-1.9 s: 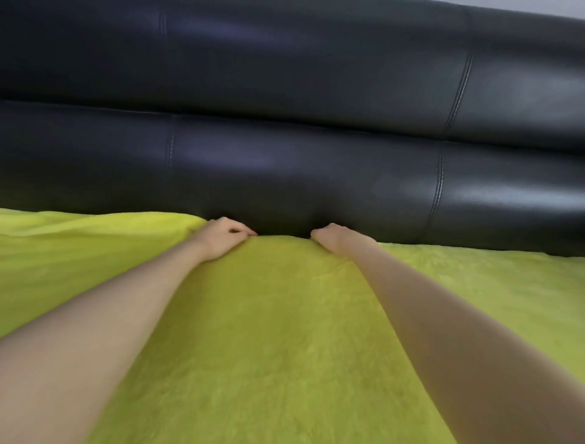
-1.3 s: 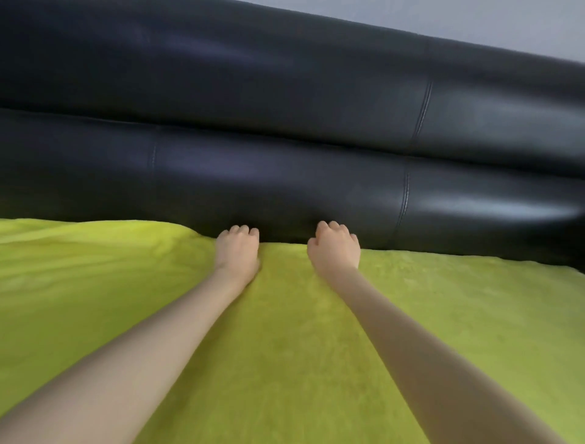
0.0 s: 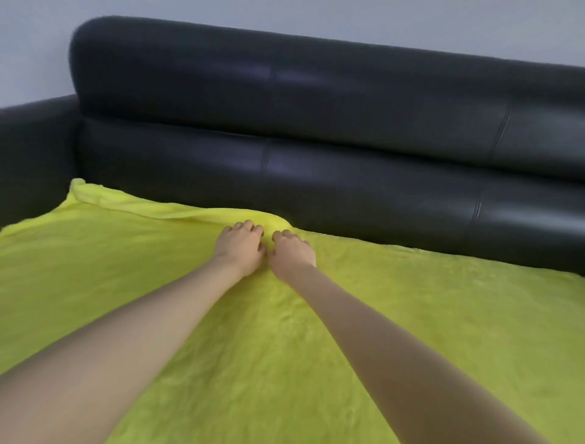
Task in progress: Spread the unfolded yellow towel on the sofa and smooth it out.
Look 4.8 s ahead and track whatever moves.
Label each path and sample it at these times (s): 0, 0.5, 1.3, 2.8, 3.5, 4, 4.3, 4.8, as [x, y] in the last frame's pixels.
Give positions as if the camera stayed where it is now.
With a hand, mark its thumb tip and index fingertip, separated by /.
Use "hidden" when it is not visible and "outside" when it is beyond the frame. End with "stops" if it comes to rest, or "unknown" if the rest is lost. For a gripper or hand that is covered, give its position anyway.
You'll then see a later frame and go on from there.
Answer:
yellow towel: [288, 330] [229, 314] [227, 300] [221, 302] [221, 299] [225, 297] [231, 290] [224, 292]
left hand: [263, 240]/[260, 229] [221, 243]/[223, 229] [215, 207]/[213, 213] [222, 217]/[221, 213] [219, 222]/[227, 215] [225, 217]/[231, 216] [231, 213]/[233, 219] [221, 207]/[218, 220]
right hand: [274, 246]/[277, 234] [243, 249]/[248, 236] [242, 247]/[245, 234] [246, 222]/[251, 225] [243, 227]/[246, 221] [237, 220]/[248, 221] [237, 218]/[250, 227] [238, 215]/[251, 224]

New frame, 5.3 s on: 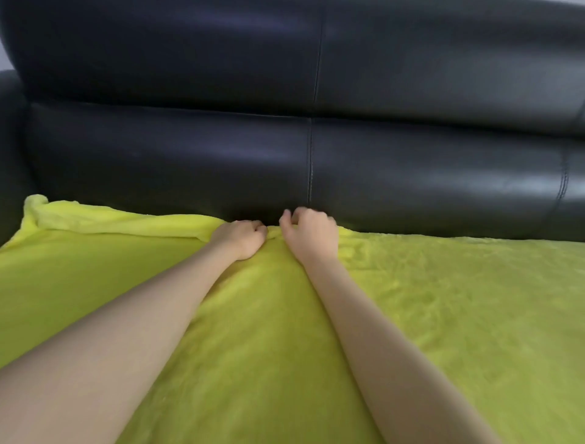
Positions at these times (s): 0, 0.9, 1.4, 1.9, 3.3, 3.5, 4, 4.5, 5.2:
yellow towel: [283, 330] [294, 333] [285, 335] [297, 336] [296, 338] [292, 342] [241, 343] [194, 351] [222, 336]
left hand: [262, 222]/[262, 232] [252, 224]/[263, 224] [253, 224]/[254, 226] [253, 222]/[257, 225] [248, 219]/[250, 224] [247, 216]/[247, 223] [166, 216]/[173, 204] [119, 238]/[138, 208] [144, 217]/[135, 217]
right hand: [287, 211]/[295, 225] [288, 233]/[292, 227] [282, 231]/[284, 231] [336, 232]/[326, 225] [357, 235]/[364, 229] [282, 238]/[287, 223] [220, 230]/[224, 217] [178, 237]/[188, 216] [181, 238]/[198, 229]

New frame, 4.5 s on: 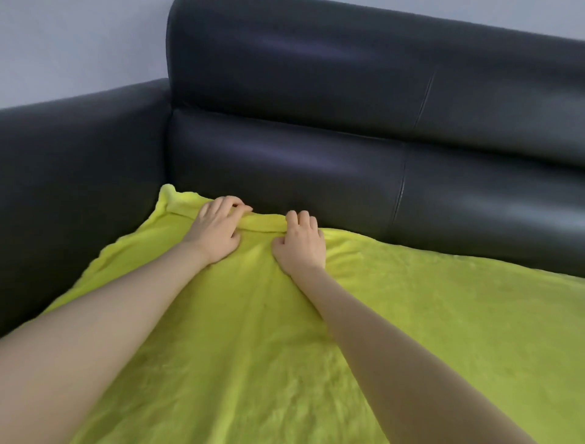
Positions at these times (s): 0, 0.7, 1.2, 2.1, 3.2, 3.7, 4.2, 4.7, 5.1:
yellow towel: [288, 334] [303, 326] [294, 329] [305, 325] [332, 331] [334, 338] [316, 335] [287, 335] [256, 324]
left hand: [234, 229]/[249, 205] [246, 212]/[233, 211] [251, 216]/[261, 212] [240, 216]/[243, 218] [307, 227]/[304, 223] [306, 227]/[305, 223] [293, 218]/[297, 208] [191, 222]/[196, 210] [185, 219]/[187, 208]
right hand: [283, 234]/[290, 216] [285, 235]/[292, 229] [284, 237]/[297, 224] [316, 232]/[322, 231] [349, 237]/[348, 234] [383, 245]/[371, 237] [318, 232]/[318, 228] [297, 234]/[301, 229] [232, 218]/[232, 209]

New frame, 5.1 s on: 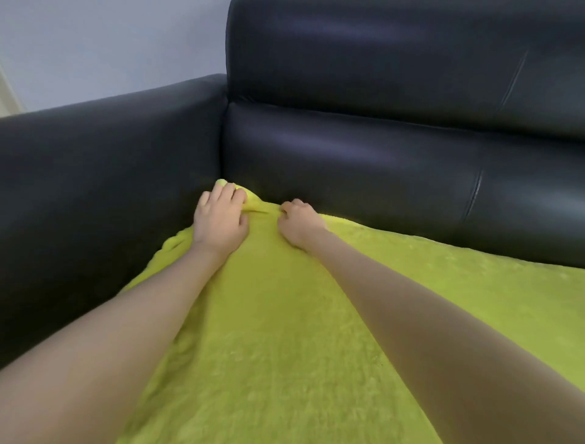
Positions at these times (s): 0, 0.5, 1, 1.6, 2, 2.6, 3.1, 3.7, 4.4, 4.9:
yellow towel: [306, 325] [304, 322] [313, 319] [312, 321] [311, 329] [329, 328] [339, 327] [334, 329] [308, 317] [295, 319]
left hand: [237, 213]/[239, 202] [245, 209]/[247, 197] [255, 198]/[241, 210] [265, 203]/[273, 204] [279, 208]/[274, 209] [277, 209]/[274, 210] [290, 208]/[302, 202] [310, 218]/[310, 211] [245, 212]/[233, 197] [248, 199]/[228, 194]
right hand: [284, 214]/[282, 205] [280, 219]/[282, 206] [282, 219]/[284, 209] [294, 216]/[299, 211] [288, 216]/[296, 212] [346, 227]/[339, 220] [344, 230]/[342, 227] [347, 229]/[342, 220] [268, 210]/[264, 199] [262, 211]/[262, 204]

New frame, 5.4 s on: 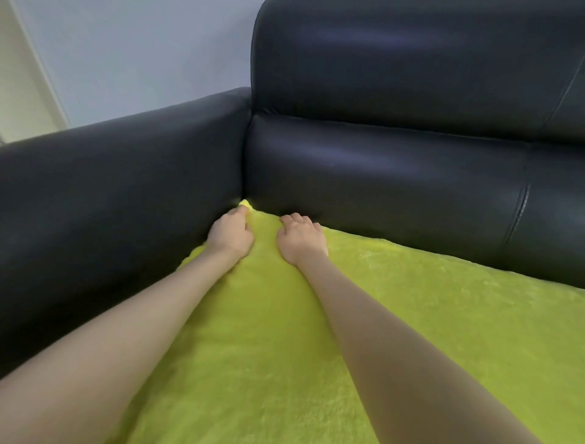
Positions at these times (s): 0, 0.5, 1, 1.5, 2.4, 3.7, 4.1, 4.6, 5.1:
yellow towel: [311, 334] [314, 337] [312, 336] [310, 339] [307, 344] [317, 381] [317, 390] [317, 409] [317, 413]
left hand: [241, 223]/[243, 211] [257, 214]/[240, 209] [259, 215]/[240, 205] [260, 215]/[243, 206] [245, 230]/[225, 223] [219, 252]/[205, 246] [204, 264]/[194, 256] [190, 292]/[174, 277] [175, 303]/[169, 284]
right hand: [284, 225]/[283, 216] [283, 226]/[284, 217] [283, 226]/[285, 217] [285, 226]/[284, 218] [285, 226]/[284, 216] [273, 263]/[282, 239] stops

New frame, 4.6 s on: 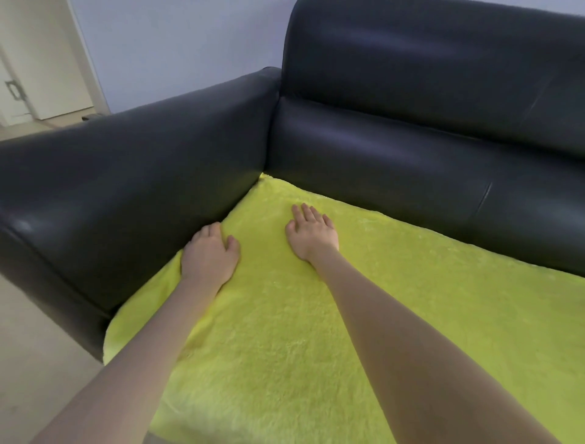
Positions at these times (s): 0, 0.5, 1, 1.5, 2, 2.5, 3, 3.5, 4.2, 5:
yellow towel: [315, 320] [316, 320] [317, 320] [319, 323] [322, 323] [309, 330] [345, 318] [349, 318] [353, 308] [355, 306]
left hand: [231, 234]/[216, 223] [222, 239]/[215, 226] [218, 240]/[200, 244] [217, 248]/[200, 234] [209, 253]/[185, 254] [206, 260]/[187, 253] [187, 264]/[185, 246] [177, 295]/[166, 280] [186, 277]/[160, 275] [161, 309]/[145, 296]
right hand: [291, 219]/[297, 203] [291, 219]/[297, 203] [291, 218]/[296, 203] [289, 220]/[296, 204] [290, 219]/[295, 204] [247, 227]/[241, 202] [236, 247]/[218, 234] stops

